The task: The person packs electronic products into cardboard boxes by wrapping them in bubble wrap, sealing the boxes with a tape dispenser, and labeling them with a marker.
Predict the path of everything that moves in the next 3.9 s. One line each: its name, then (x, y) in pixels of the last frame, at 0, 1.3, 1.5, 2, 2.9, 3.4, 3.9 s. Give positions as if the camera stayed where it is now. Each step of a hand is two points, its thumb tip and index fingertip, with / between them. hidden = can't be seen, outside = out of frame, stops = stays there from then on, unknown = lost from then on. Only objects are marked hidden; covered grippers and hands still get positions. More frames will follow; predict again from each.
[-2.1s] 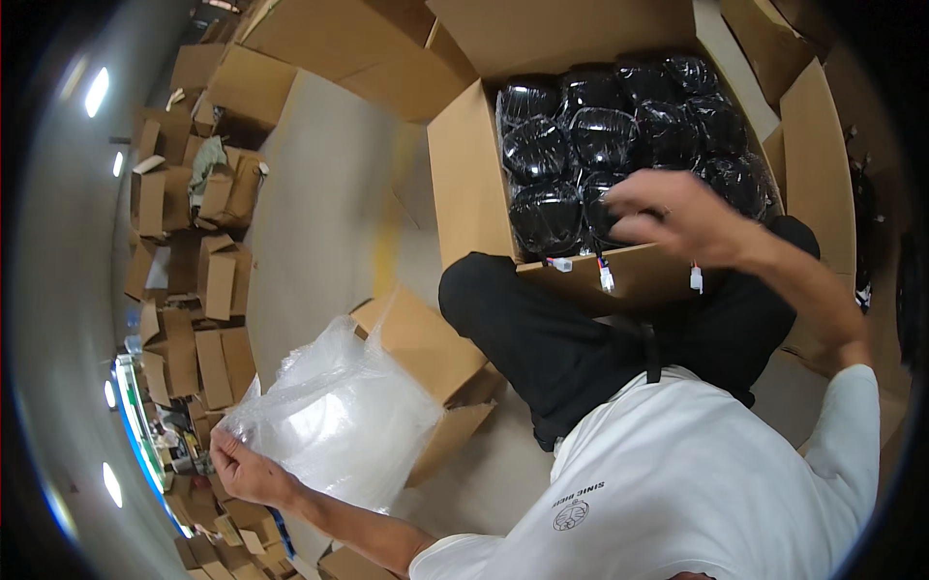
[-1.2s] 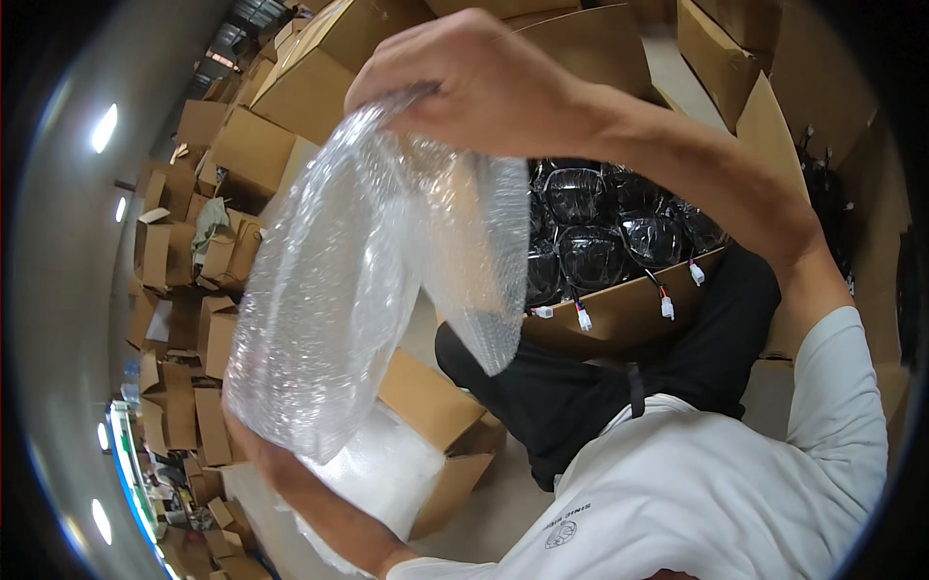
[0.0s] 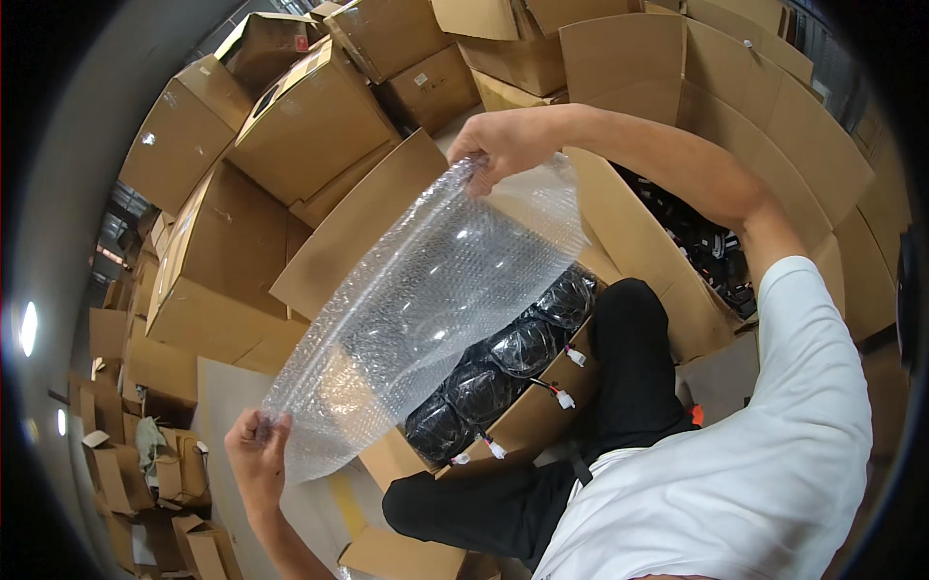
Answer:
clear bubble wrap sheet: (428, 297) (408, 267) (407, 261) (419, 264) (393, 243) (402, 234) (392, 230)
left hand: (289, 419)/(276, 434) (278, 284)/(269, 273) (375, 279)/(355, 259) (369, 268)/(358, 263) (365, 309)/(349, 292) (373, 324)/(363, 286) (359, 336)/(344, 304)
right hand: (474, 197)/(470, 191) (419, 156)/(419, 154) (419, 151)/(420, 152) (427, 227)/(434, 207) (547, 141)/(550, 129) (692, 207)/(705, 209) (686, 249)/(695, 242)

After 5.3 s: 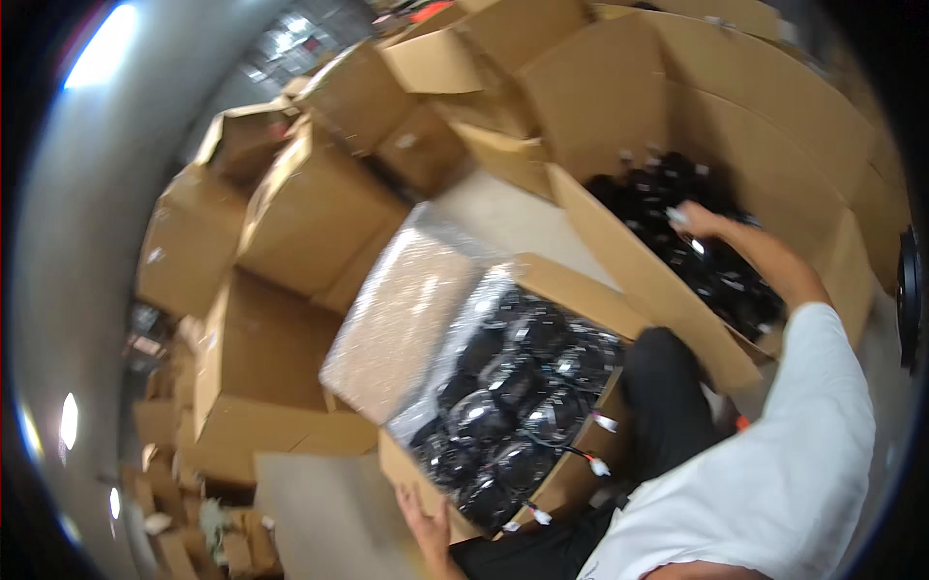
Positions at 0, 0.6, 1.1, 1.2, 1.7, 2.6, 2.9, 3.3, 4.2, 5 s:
black film-wrapped electronic unit: hidden hidden hidden hidden (503, 321) (420, 481) (412, 474) (351, 430) (407, 441) (402, 444)
black film-wrapped electronic unit: hidden hidden hidden hidden hidden hidden hidden (426, 518) (383, 526) (338, 407)
left hand: (445, 504)/(412, 488) (417, 512)/(395, 497) (442, 518)/(424, 505) (445, 504)/(428, 493) (520, 388)/(454, 359) (373, 502)/(378, 485) (374, 510)/(376, 488) (376, 523)/(376, 518) (343, 557)/(348, 545) (342, 543)/(363, 527)
right hand: (667, 233)/(675, 232) (678, 241)/(675, 239) (658, 294)/(656, 288) (679, 234)/(673, 225) (562, 325)/(539, 319) (404, 416)/(403, 410) (439, 463)/(444, 460) (357, 384)/(343, 403) (409, 433)/(420, 411) (359, 390)/(356, 391)

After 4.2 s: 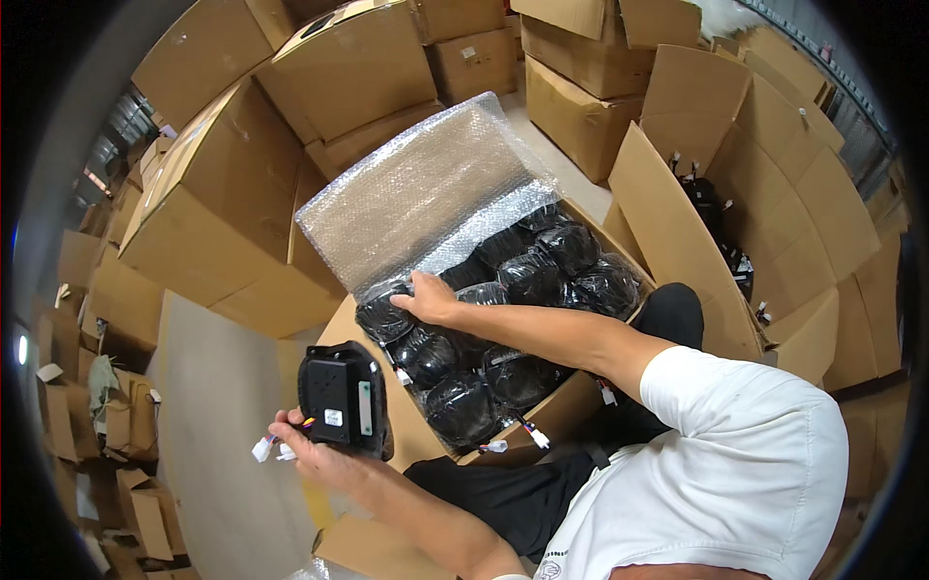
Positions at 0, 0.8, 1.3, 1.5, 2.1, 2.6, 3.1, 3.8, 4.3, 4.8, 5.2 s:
black film-wrapped electronic unit: (343, 397) (379, 203) (443, 267) stops
black film-wrapped electronic unit: hidden (388, 425) (398, 414) (386, 401) (389, 352) (494, 215) (481, 193) (484, 242) (496, 238) stops
black film-wrapped electronic unit: hidden hidden hidden hidden hidden hidden hidden hidden hidden (662, 311) (717, 186)
left hand: (270, 429)/(281, 413) (281, 405)/(315, 391) (282, 409)/(313, 387) (275, 423)/(301, 394) (298, 421)/(312, 397) (334, 377)/(361, 333) (350, 362)/(376, 328) (381, 345)/(400, 323) (528, 372)/(519, 370) (560, 390)/(551, 386) (575, 348)/(567, 330)
right hand: (394, 302)/(412, 284) (417, 195)/(398, 205) (447, 257)/(462, 264) (451, 258)/(473, 249) (418, 351)/(390, 373) (491, 207)/(493, 212) (493, 183)/(491, 192) (501, 238)/(510, 231) (702, 182)/(706, 184) (689, 310)/(692, 310) (732, 189)/(737, 180)

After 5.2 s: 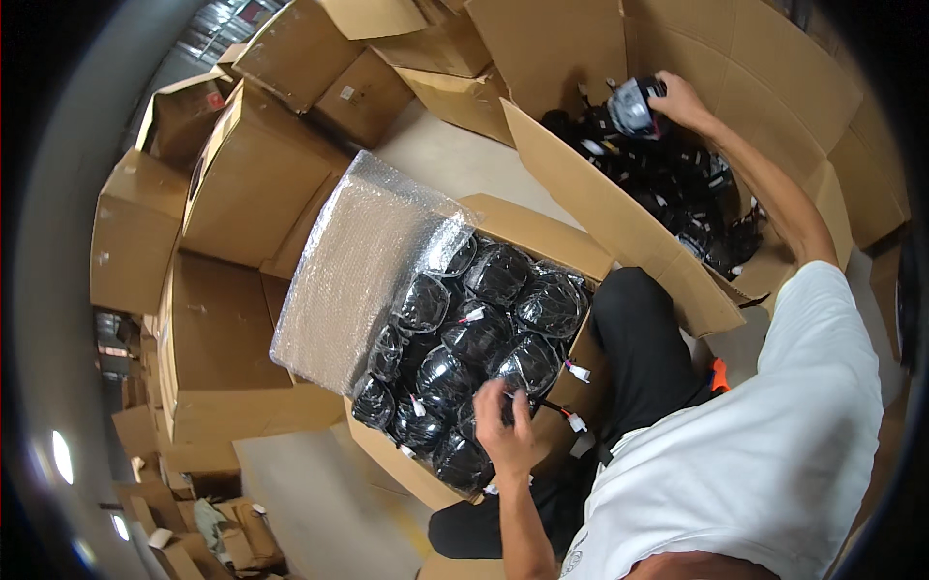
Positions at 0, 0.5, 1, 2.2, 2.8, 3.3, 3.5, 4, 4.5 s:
clear bubble wrap sheet: (366, 268) (366, 268) (366, 268) (354, 272) (381, 322) (416, 334) (427, 335) (421, 316) (400, 314)
black film-wrapped electronic unit: (636, 109) (477, 350) (409, 293) (448, 237) stops
left hand: (522, 393)/(506, 381) (489, 397)/(453, 388) (428, 412)/(414, 398) (297, 366)/(296, 368) (387, 443)/(388, 437) (377, 456)/(376, 450) (383, 429)/(365, 416) (411, 381)/(384, 358) (375, 352)/(369, 338)
right hand: (655, 102)/(658, 87) (473, 331)/(458, 308) (407, 289)/(406, 274) (447, 230)/(459, 214) (399, 258)/(369, 236) (485, 280)/(479, 266) (469, 276)/(449, 246) (454, 311)/(415, 287) (420, 302)/(404, 281)

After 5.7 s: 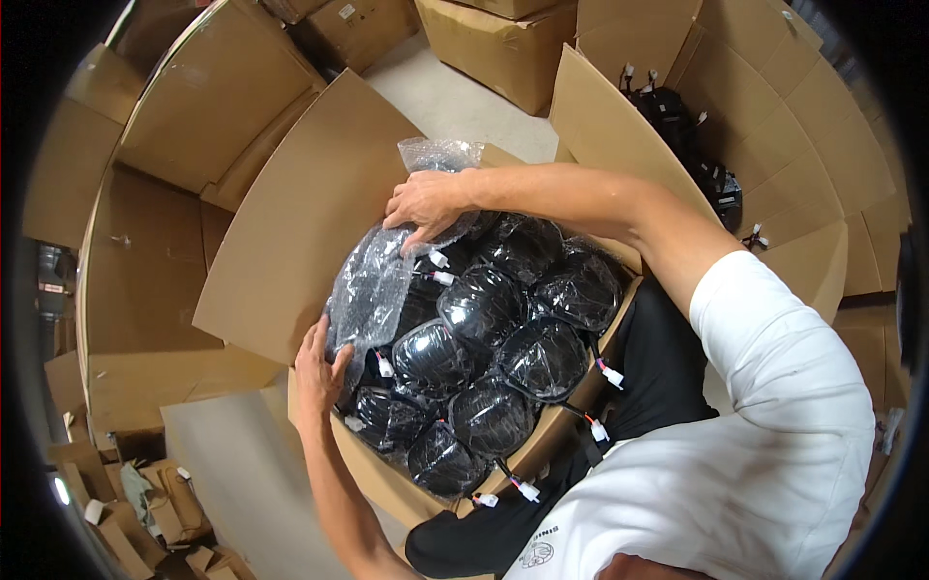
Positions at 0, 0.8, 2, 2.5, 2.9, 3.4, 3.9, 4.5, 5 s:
left hand: (351, 344)/(329, 317) (361, 311)/(349, 292) (544, 375)/(527, 341) (547, 370)/(525, 338) (546, 368)/(525, 340) (540, 370)/(521, 341) (501, 434)/(515, 384) (492, 448)/(489, 391) (465, 454)/(453, 403)
right hand: (405, 251)/(393, 223) (414, 242)/(401, 196) (608, 378)/(603, 357) (563, 404)/(563, 377) (556, 406)/(564, 390) (579, 365)/(583, 351) (524, 493)/(530, 471) (546, 421)/(536, 417) (501, 500)/(493, 496)

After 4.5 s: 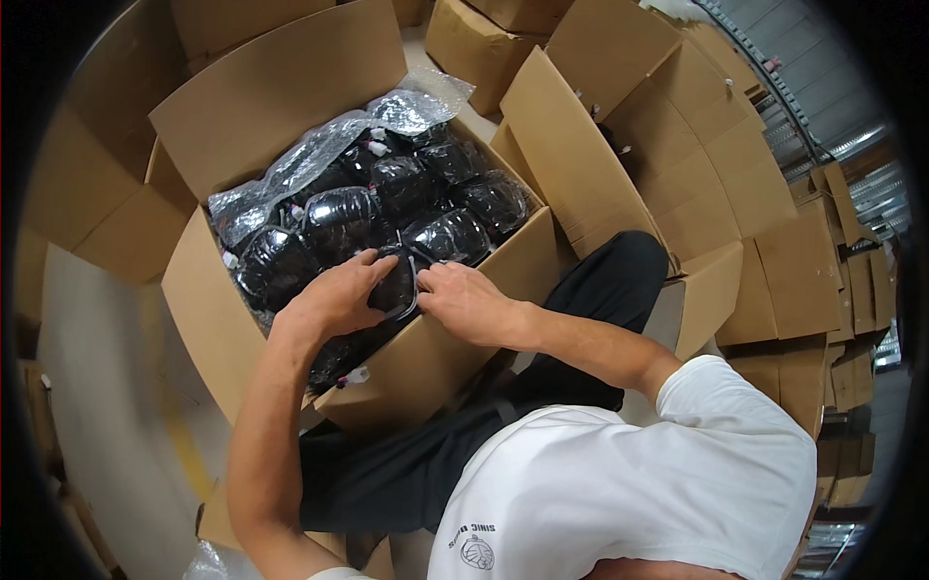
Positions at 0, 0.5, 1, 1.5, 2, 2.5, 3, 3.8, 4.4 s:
cardboard packing box: (363, 232) (363, 232) (363, 232) (363, 232) (359, 232) (321, 263) (375, 197) (341, 221) (326, 239)
left hand: (376, 324)/(390, 261) (341, 343)/(349, 270) (333, 359)/(323, 270) (286, 299)/(269, 275) (485, 397)/(472, 400) (516, 424)/(506, 421) (489, 400)/(468, 400) (215, 370)/(214, 375) (190, 444)/(201, 452)
right hand: (439, 311)/(429, 305) (374, 387)/(367, 381) (378, 355)/(372, 350) (441, 214)/(434, 201) (478, 177)/(490, 153) (481, 182)/(493, 153) (530, 178)/(531, 197) (477, 147)/(479, 162) (508, 156)/(511, 168)

